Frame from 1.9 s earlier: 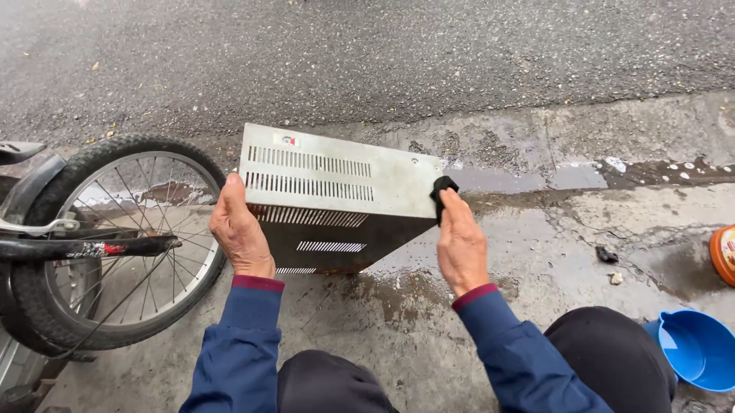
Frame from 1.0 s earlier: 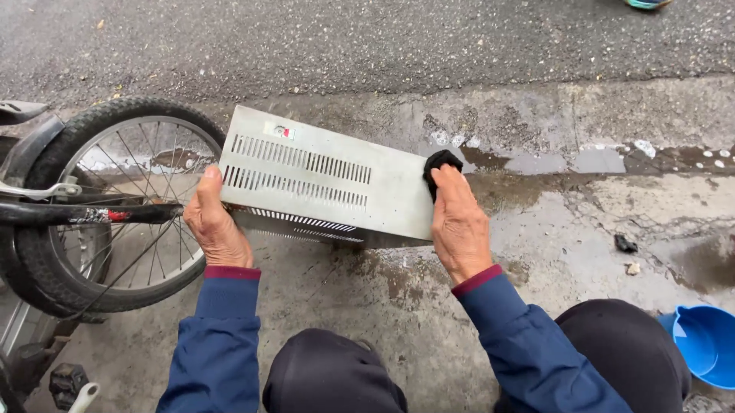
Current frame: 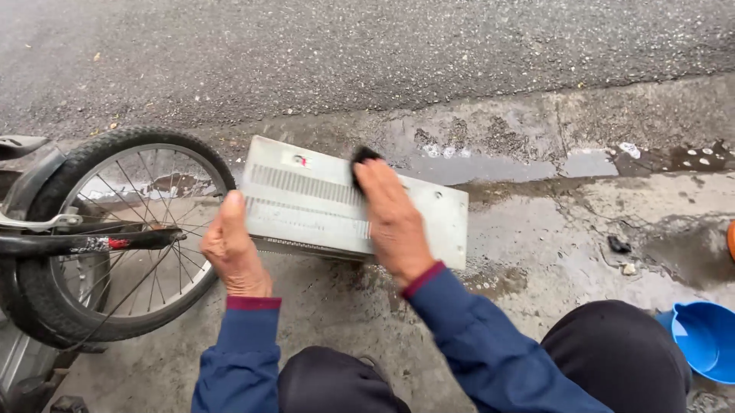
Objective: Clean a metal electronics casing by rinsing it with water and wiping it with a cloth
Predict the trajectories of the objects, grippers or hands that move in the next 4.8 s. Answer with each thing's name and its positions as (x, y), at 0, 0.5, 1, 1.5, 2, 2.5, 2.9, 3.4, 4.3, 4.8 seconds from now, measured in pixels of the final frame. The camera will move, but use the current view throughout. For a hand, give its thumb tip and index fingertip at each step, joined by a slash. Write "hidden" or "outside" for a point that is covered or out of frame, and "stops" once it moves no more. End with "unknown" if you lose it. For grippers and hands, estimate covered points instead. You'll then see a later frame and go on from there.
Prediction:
grey vented metal casing: (354, 209) (368, 205) (351, 215) (382, 204) (379, 223) (363, 238) (363, 239) (369, 248) (367, 246) (357, 237)
black cloth: (365, 164) (392, 204) (427, 231) (414, 184) (375, 162) (326, 123) (336, 128) (355, 144) (352, 151) (345, 137)
left hand: (236, 198)/(251, 196) (263, 173)/(275, 173) (244, 165)/(243, 143) (317, 119)/(311, 120) (311, 131)/(310, 128) (302, 142)/(306, 139) (305, 154)/(311, 148) (316, 164)/(321, 157) (305, 160)/(311, 155) (258, 161)/(289, 148)
right hand: (379, 195)/(360, 169) (398, 238)/(375, 207) (429, 259)/(419, 237) (413, 207)/(402, 193) (392, 187)/(364, 171) (345, 151)/(316, 133) (348, 148)/(332, 131) (347, 134)/(345, 141) (344, 143)/(335, 130) (336, 125)/(337, 105)

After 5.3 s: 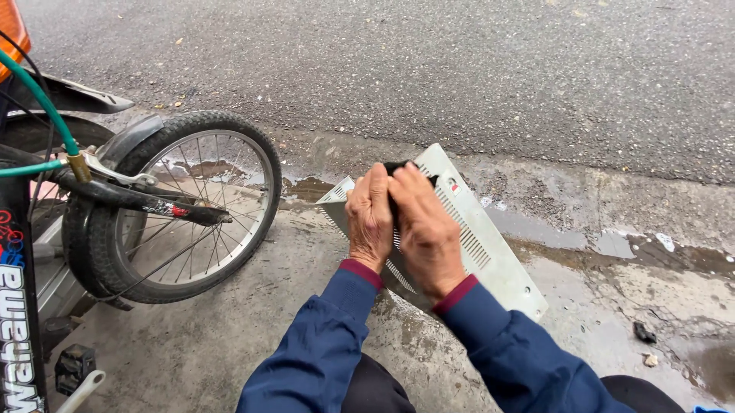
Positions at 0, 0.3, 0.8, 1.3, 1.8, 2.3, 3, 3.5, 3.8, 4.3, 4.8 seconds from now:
grey vented metal casing: (450, 239) (425, 247) (420, 244) (416, 238) (435, 217) (422, 218) (416, 214) (421, 213) (424, 218) (418, 224) (406, 238)
black cloth: (400, 176) (428, 148) (412, 145) (415, 154) (403, 204) (546, 258) (492, 237) (446, 231) (492, 239) (445, 196) (402, 178)
left hand: (377, 171)/(393, 180) (378, 169)/(400, 175) (371, 170)/(391, 173) (374, 167)/(395, 173) (350, 147)/(382, 154) (364, 153)/(367, 151) (358, 155)/(358, 153) (353, 163)/(351, 152) (359, 168)/(361, 151) (350, 177)/(355, 161) (342, 187)/(349, 171)
right hand: (396, 200)/(386, 183) (429, 174)/(419, 153) (417, 168)/(403, 148) (416, 183)/(403, 162) (407, 237)/(388, 215) (561, 249)/(564, 230) (506, 236)/(497, 228) (411, 251)/(410, 225) (487, 244)/(478, 221) (459, 215)/(438, 188) (410, 185)/(399, 164)

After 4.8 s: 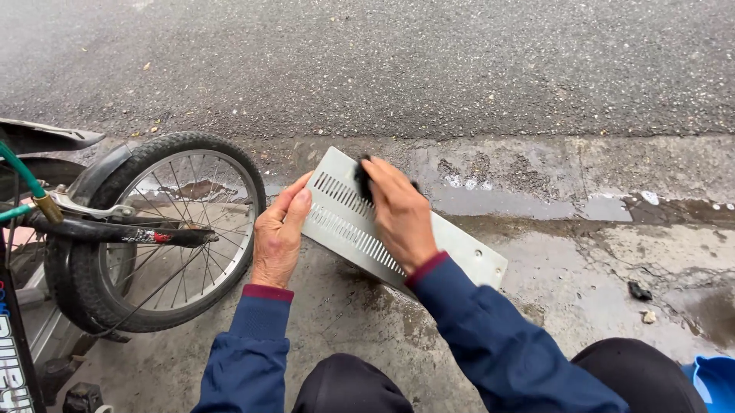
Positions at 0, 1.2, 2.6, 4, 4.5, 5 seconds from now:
grey vented metal casing: (379, 235) (397, 221) (392, 215) (359, 217) (377, 214) (373, 225)
black cloth: (367, 177) (495, 247) (502, 266) (438, 218) (405, 186) (319, 236)
left hand: (307, 193)/(314, 176) (321, 165)/(322, 156) (309, 162)/(312, 155) (316, 177)/(322, 196) (335, 188)/(339, 186) (312, 231)/(320, 226)
right hand: (376, 182)/(362, 163) (494, 265)/(491, 249) (503, 251)/(506, 239) (441, 203)/(444, 189) (413, 192)/(413, 162) (331, 261)/(315, 239)

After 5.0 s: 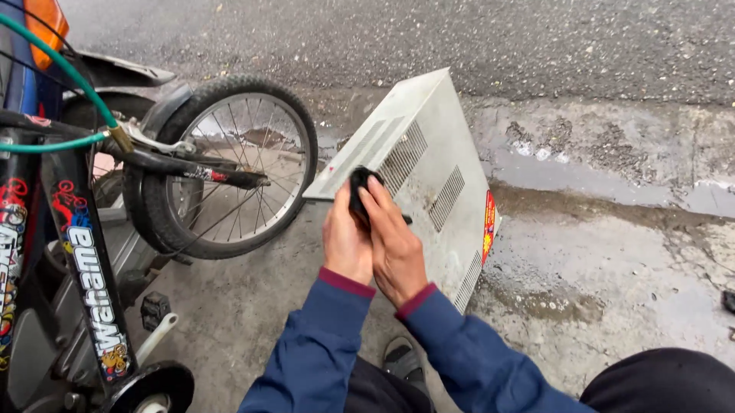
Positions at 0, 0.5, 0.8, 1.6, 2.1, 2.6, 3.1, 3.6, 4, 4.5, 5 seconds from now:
grey vented metal casing: (423, 184) (419, 174) (418, 193) (384, 241) (387, 239) (378, 238) (386, 232) (386, 225) (388, 226) (391, 225) (397, 228)
black cloth: (363, 189) (357, 167) (369, 220) (348, 283) (353, 287) (412, 284) (395, 264) (332, 188) (317, 227) (316, 216) (420, 253)
left hand: (356, 183)/(366, 179) (346, 167)/(366, 160) (328, 183)/(348, 175) (278, 288)/(294, 273) (289, 277)/(304, 264) (287, 281)/(300, 269) (302, 274)/(311, 262) (310, 272)/(318, 260) (311, 270)/(320, 254) (308, 269)/(315, 252) (303, 271)/(315, 260)
right hand: (373, 217)/(359, 192) (367, 197)/(362, 170) (377, 246)/(371, 227) (358, 300)/(343, 284) (360, 308)/(344, 291) (416, 304)/(406, 282) (401, 283)/(388, 266) (346, 205)/(331, 183) (326, 243)/(319, 226) (316, 230)/(314, 225) (421, 279)/(416, 260)

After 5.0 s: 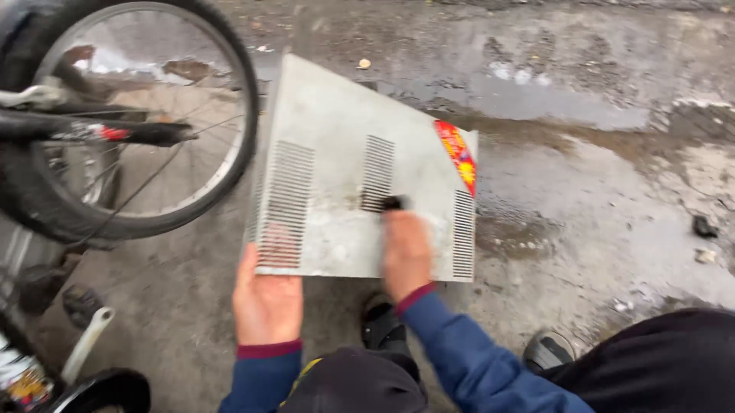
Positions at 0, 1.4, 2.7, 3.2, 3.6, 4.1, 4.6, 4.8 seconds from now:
grey vented metal casing: (365, 181) (363, 192) (348, 218) (352, 186) (373, 155) (403, 117) (397, 114) (461, 162)
black cloth: (394, 205) (381, 116) (462, 143) (471, 235) (482, 245) (484, 248) (577, 167) (621, 140)
left hand: (251, 250)/(266, 231) (253, 270)/(272, 252) unknown
right hand: (397, 235)/(389, 214) (378, 135)/(379, 115) (460, 155)/(464, 147) (472, 239)/(471, 231) (490, 236)/(485, 231) (485, 243)/(488, 234) (574, 190)/(591, 166) (605, 213)/(607, 154)

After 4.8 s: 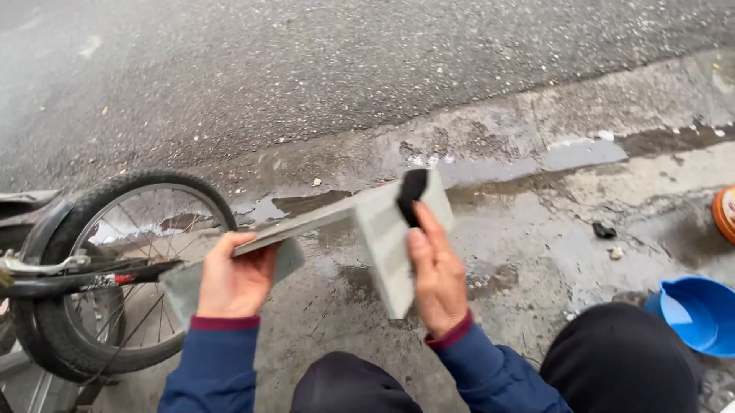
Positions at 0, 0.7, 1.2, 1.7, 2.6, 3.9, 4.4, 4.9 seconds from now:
grey vented metal casing: (345, 229) (347, 247) (324, 250) (309, 233) (338, 233) (306, 262) (308, 269) (307, 274)
black cloth: (412, 195) (280, 233) (276, 212) (370, 216) (418, 263) (387, 217) (355, 247) (369, 214)
left hand: (250, 232)/(255, 232) (257, 285)/(275, 265) (274, 240)/(304, 242) (256, 221)/(268, 210) (274, 228)/(253, 192) (217, 280)/(200, 250) (209, 297)/(191, 268) (214, 305)/(194, 273)
right hand: (418, 235)/(416, 203) (294, 290)/(280, 240) (291, 252)/(286, 213) (364, 232)/(360, 225) (428, 265)/(427, 271) (393, 233)/(383, 214) (359, 259)/(339, 239) (366, 233)/(354, 205)

